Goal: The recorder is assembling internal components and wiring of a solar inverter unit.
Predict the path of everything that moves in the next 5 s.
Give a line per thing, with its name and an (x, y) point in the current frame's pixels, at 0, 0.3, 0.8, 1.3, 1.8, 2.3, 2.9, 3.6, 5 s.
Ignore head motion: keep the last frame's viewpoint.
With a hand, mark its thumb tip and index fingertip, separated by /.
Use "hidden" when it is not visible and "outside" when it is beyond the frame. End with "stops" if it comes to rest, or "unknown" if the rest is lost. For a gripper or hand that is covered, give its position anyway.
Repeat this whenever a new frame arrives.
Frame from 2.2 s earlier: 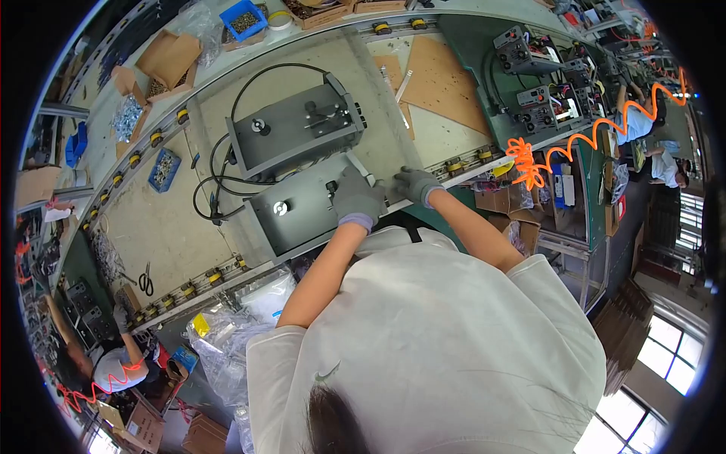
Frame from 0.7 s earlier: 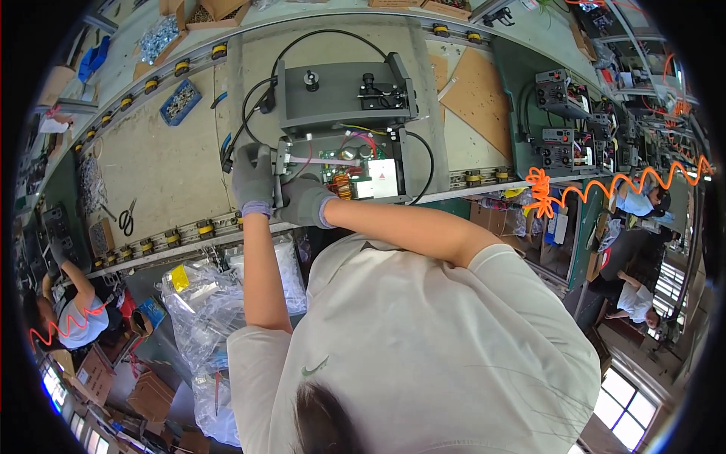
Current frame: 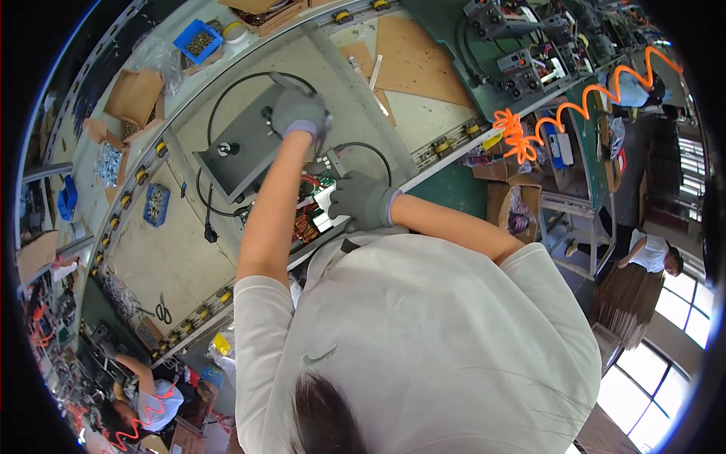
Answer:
gray metal inverter chassis: (306, 204) (305, 207) (298, 210) (293, 214) (270, 215) (270, 215) (270, 215) (301, 211) (331, 200)
gray metal inverter chassis: (255, 142) (275, 55) (229, 143) (225, 164) (245, 146) (256, 104) (262, 104) (239, 131) (243, 129)
left hand: (317, 97)/(299, 97) (246, 51)/(257, 56) (151, 173)/(161, 162) (192, 182)/(185, 172) (188, 181)/(200, 168) (205, 138)/(210, 128) (231, 162)/(232, 154) (281, 214)/(267, 198) (316, 167)/(304, 164)
right hand: (350, 228)/(337, 216) (351, 228)/(340, 217) (355, 224)/(348, 214) (360, 225)/(354, 215) (316, 205)/(298, 177) (262, 123)/(260, 101) (243, 119)/(242, 97) (291, 125)/(281, 99) (351, 157)/(345, 153)

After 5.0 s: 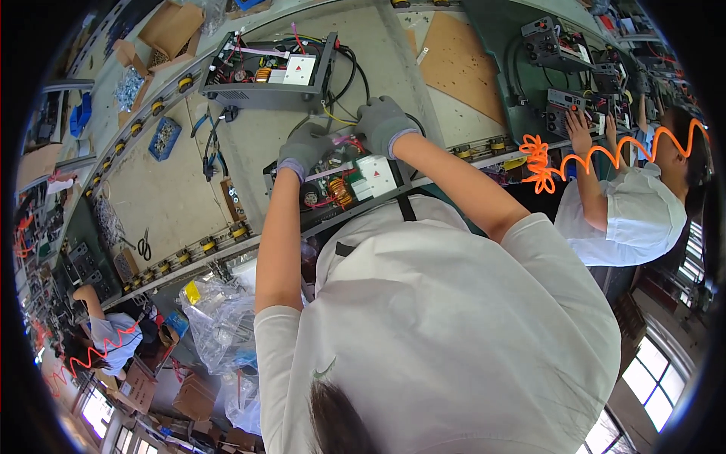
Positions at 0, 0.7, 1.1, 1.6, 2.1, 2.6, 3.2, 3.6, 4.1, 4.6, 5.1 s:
gray metal inverter chassis: (338, 176) (342, 191) (342, 195) (342, 200) (343, 199) (342, 190) (330, 176) stops
left hand: (331, 140)/(320, 134) (359, 159)/(350, 150) (357, 164)/(355, 153) (348, 169)/(344, 149) (351, 166)/(344, 149) (347, 152)/(335, 141) (326, 127)/(312, 124) (319, 115)/(313, 116) (340, 130)/(340, 126) (326, 139)/(318, 142) (352, 118)/(349, 115)
right hand: (369, 138)/(363, 133) (373, 153)/(372, 152) (377, 159)/(368, 153) (379, 164)/(383, 160) (381, 163)/(384, 160) (370, 143)/(368, 138) (352, 121)/(355, 117) (355, 126)/(357, 121) (349, 119)/(349, 114) (359, 136)/(355, 127) (373, 140)/(370, 128)

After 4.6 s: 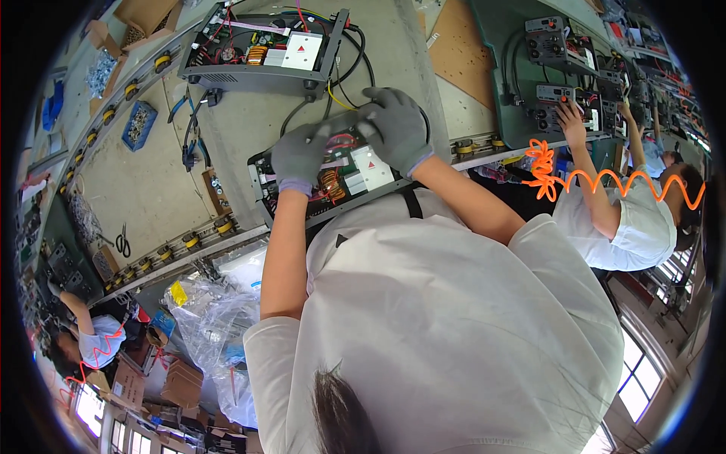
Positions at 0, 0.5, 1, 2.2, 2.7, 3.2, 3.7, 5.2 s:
left hand: (327, 128)/(316, 129) (361, 108)/(356, 103) (358, 95)/(357, 84) (365, 119)/(364, 115) (364, 119)/(363, 115) (366, 120)/(363, 116) (367, 118)/(369, 110) (369, 117)/(363, 114)
right hand: (366, 128)/(362, 117) (382, 134)/(380, 120) (379, 136)/(380, 123) (394, 134)/(391, 127) (391, 134)/(391, 128) (389, 136)/(389, 129) (387, 137)/(387, 130) (385, 135)/(397, 104)

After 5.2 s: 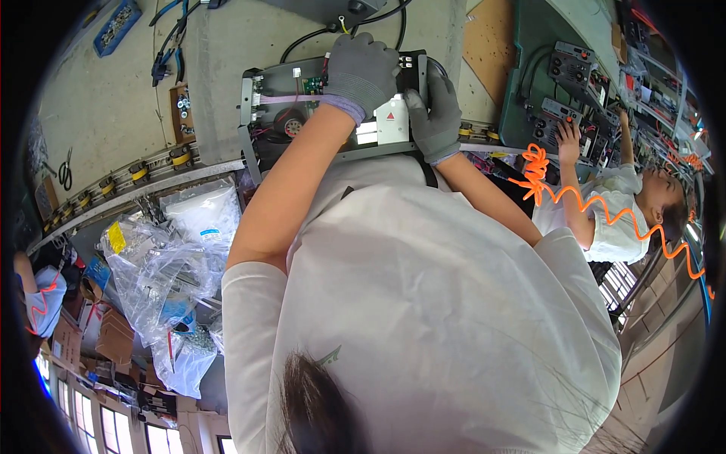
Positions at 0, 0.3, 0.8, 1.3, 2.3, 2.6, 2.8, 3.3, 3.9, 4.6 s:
gray metal inverter chassis: (336, 115) (334, 114) (336, 113) (338, 108) (339, 105) (334, 106) (331, 107) (330, 99) (339, 100) (335, 105)
left hand: (393, 68)/(387, 63) (389, 67)/(386, 58) (329, 84)/(326, 68) (334, 74)/(308, 70) (312, 79)/(321, 61) (342, 71)/(338, 57) (368, 63)/(362, 54) (373, 78)/(373, 69) (370, 61)/(379, 52) (366, 64)/(375, 57)
right hand: (409, 92)/(431, 65) (406, 93)/(429, 61) (392, 88)/(400, 58) (396, 80)/(402, 73) (387, 90)/(403, 62) (385, 89)/(404, 59) (383, 90)/(398, 63) (395, 96)/(404, 85) (402, 92)/(415, 76) (400, 90)/(411, 82)

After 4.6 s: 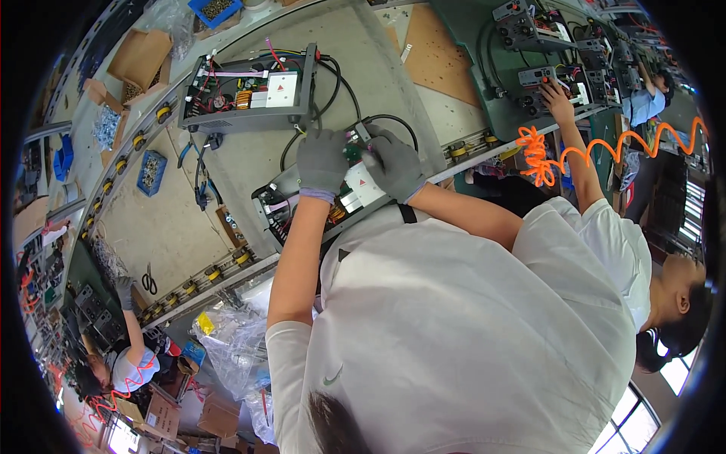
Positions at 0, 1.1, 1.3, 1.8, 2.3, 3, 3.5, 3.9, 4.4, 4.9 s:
left hand: (337, 147)/(340, 137) (340, 141)/(338, 136) (344, 138)/(341, 132) (307, 164)/(299, 150) (361, 158)/(352, 150) (341, 150)/(339, 145) (342, 150)/(341, 143) (287, 155)/(285, 145) (305, 207)/(303, 193) (274, 213)/(276, 199)
right hand: (365, 156)/(371, 145) (365, 157)/(368, 145) (365, 157)/(367, 144) (377, 149)/(377, 146) (362, 146)/(363, 140) (363, 153)/(366, 129) (363, 152)/(365, 129) (369, 150)/(373, 130) (380, 148)/(376, 128) (328, 223)/(325, 214)

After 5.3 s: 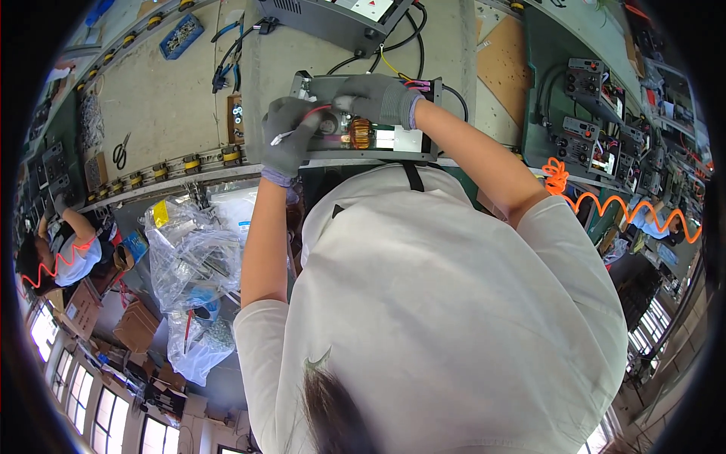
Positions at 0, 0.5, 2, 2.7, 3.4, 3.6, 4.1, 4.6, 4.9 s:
left hand: (319, 117)/(316, 109) (287, 108)/(295, 110) (258, 103)/(271, 93) (264, 102)/(281, 90) (296, 115)/(286, 90) (315, 129)/(317, 108) (318, 111)/(287, 101) (310, 111)/(279, 95) (307, 105)/(283, 91)
right hand: (338, 108)/(332, 107) (349, 119)/(339, 112) (323, 113)/(322, 107) (310, 119)/(309, 110) (328, 89)/(320, 83) (332, 94)/(321, 96) (334, 91)/(332, 91) (334, 92)/(331, 88) (327, 102)/(326, 89)

